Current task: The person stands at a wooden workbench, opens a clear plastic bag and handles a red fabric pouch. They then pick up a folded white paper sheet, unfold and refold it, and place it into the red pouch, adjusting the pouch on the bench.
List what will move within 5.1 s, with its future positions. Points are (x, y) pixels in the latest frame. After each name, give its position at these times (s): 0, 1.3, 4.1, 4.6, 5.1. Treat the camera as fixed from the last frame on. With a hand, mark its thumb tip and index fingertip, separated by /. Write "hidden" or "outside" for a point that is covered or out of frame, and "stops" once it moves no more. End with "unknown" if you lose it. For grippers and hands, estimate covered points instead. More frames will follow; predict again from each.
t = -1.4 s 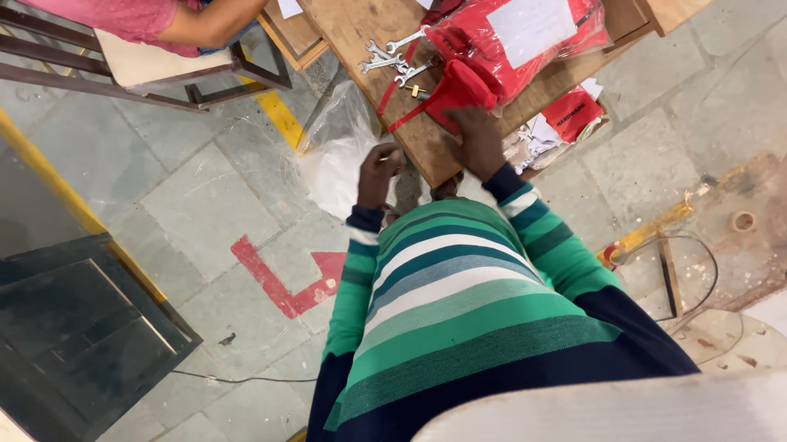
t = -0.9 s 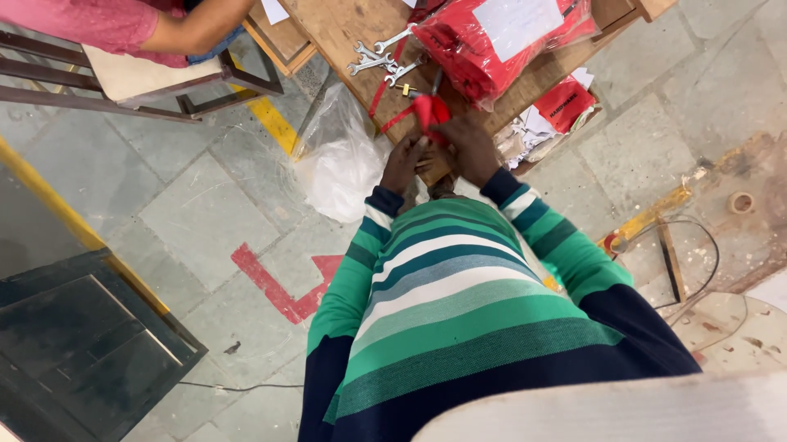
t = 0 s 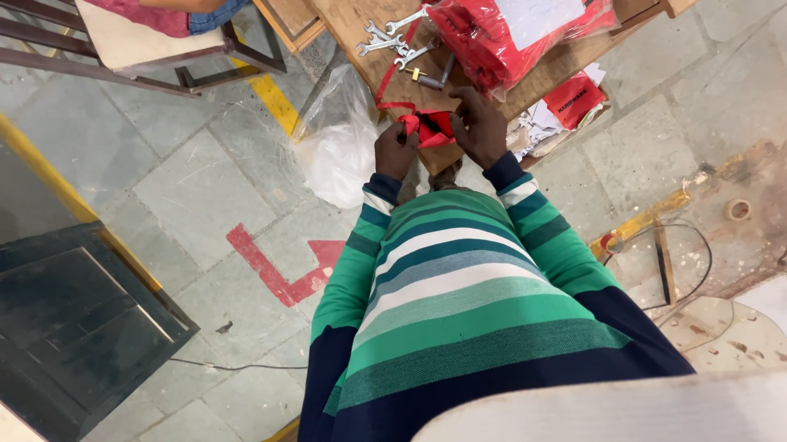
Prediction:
red fabric pouch with strap: (429, 126) (412, 132) outside outside outside
left hand: (416, 135)/(408, 138) (407, 140)/(403, 151) (319, 208)/(325, 206) (321, 207)/(327, 205) (326, 209)/(332, 206)
right hand: (453, 117)/(454, 95) (422, 151)/(420, 119) outside unknown

